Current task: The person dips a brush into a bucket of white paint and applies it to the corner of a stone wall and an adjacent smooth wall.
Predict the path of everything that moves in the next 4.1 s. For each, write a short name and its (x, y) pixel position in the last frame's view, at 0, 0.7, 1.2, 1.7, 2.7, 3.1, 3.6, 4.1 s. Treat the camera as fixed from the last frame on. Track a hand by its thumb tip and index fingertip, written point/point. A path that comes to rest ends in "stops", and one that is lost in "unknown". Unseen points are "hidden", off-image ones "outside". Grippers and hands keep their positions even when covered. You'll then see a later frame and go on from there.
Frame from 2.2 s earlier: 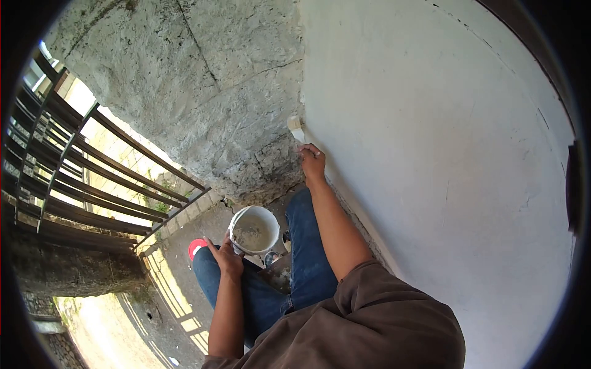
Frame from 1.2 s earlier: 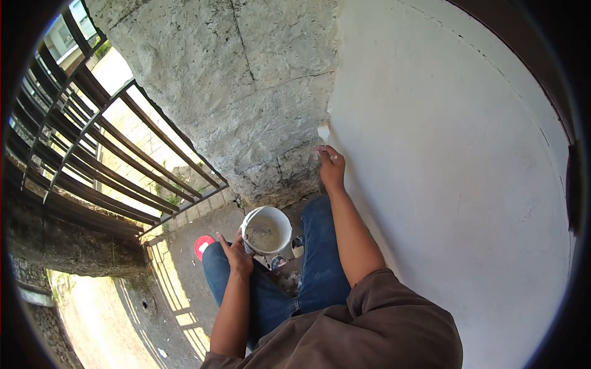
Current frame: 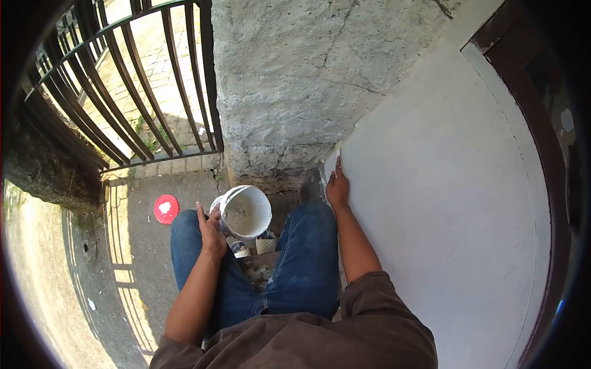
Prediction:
white paintbrush: (338, 159) (356, 143) (341, 156) (357, 131) (361, 140) (345, 149) (355, 141) (350, 140)
right hand: (334, 172)/(340, 155) (349, 158)/(355, 144) (341, 166)/(344, 152) (349, 152)/(359, 133) (356, 156)/(365, 141) (343, 168)/(348, 152) (358, 149)/(355, 145) (345, 150)/(350, 142)

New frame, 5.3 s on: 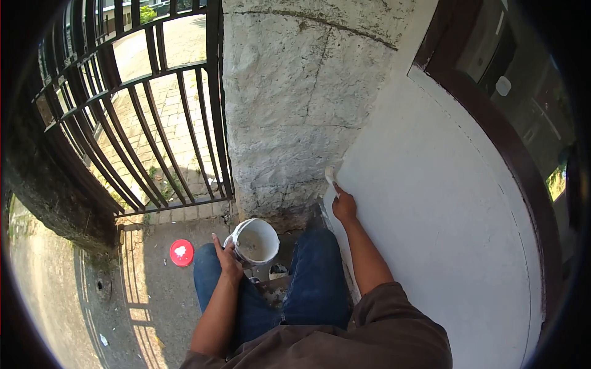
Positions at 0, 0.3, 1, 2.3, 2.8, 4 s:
white paintbrush: (331, 180) (326, 189) (330, 187) (328, 199) (329, 189) (317, 199)
right hand: (337, 199)/(334, 184) (335, 202)/(330, 189) (336, 200)/(333, 185) (334, 210)/(332, 198) (336, 201)/(332, 188) (328, 204)/(324, 191)

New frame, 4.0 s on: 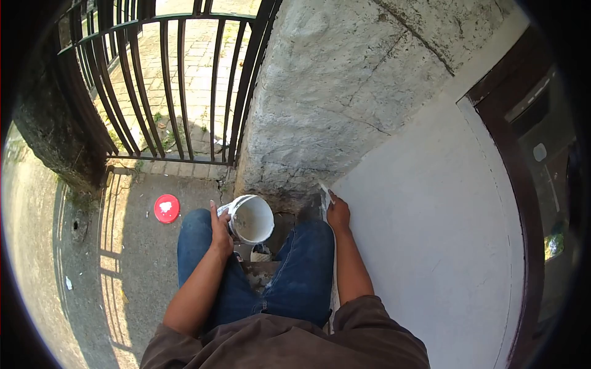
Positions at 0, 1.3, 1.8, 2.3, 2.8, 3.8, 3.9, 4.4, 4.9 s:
white paintbrush: (326, 191) (337, 176) (342, 173) (341, 178) (341, 168) (333, 178) (330, 182) (332, 179) (334, 187)
right hand: (335, 200)/(334, 185) (337, 194)/(340, 178) (340, 196)/(344, 180) (338, 197)/(343, 179) (336, 190)/(342, 174) (333, 195)/(336, 184) (331, 197)/(334, 185) (332, 196)/(334, 182) (334, 198)/(337, 186)

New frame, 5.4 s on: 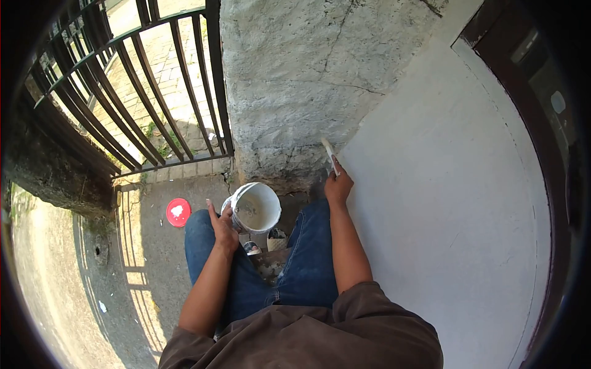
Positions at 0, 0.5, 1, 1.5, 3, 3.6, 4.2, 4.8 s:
white paintbrush: (331, 153) (337, 160) (327, 154) (314, 156) (330, 154) (325, 154) (327, 152) (336, 156)
right hand: (331, 172)/(332, 154) (335, 175)/(338, 159) (328, 173)/(329, 153) (318, 174)/(317, 158) (331, 168)/(332, 155) (331, 169)/(329, 157) (331, 169)/(331, 157) (336, 166)/(338, 156)

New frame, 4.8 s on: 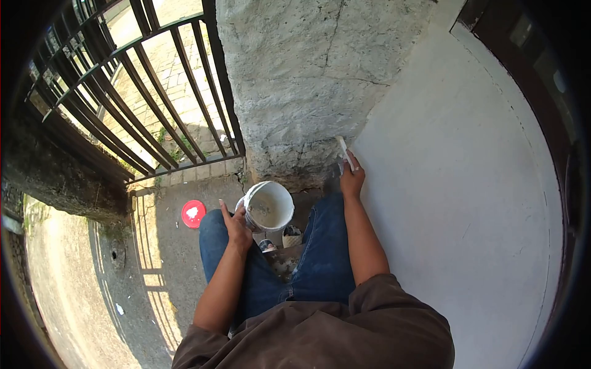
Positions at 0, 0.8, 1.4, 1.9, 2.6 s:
white paintbrush: (345, 150) (340, 148) (331, 153) (344, 150) (331, 153)
right hand: (346, 160)/(347, 150) (341, 160)/(340, 152) (334, 161)/(334, 154) (345, 160)/(345, 154) (336, 163)/(336, 155)

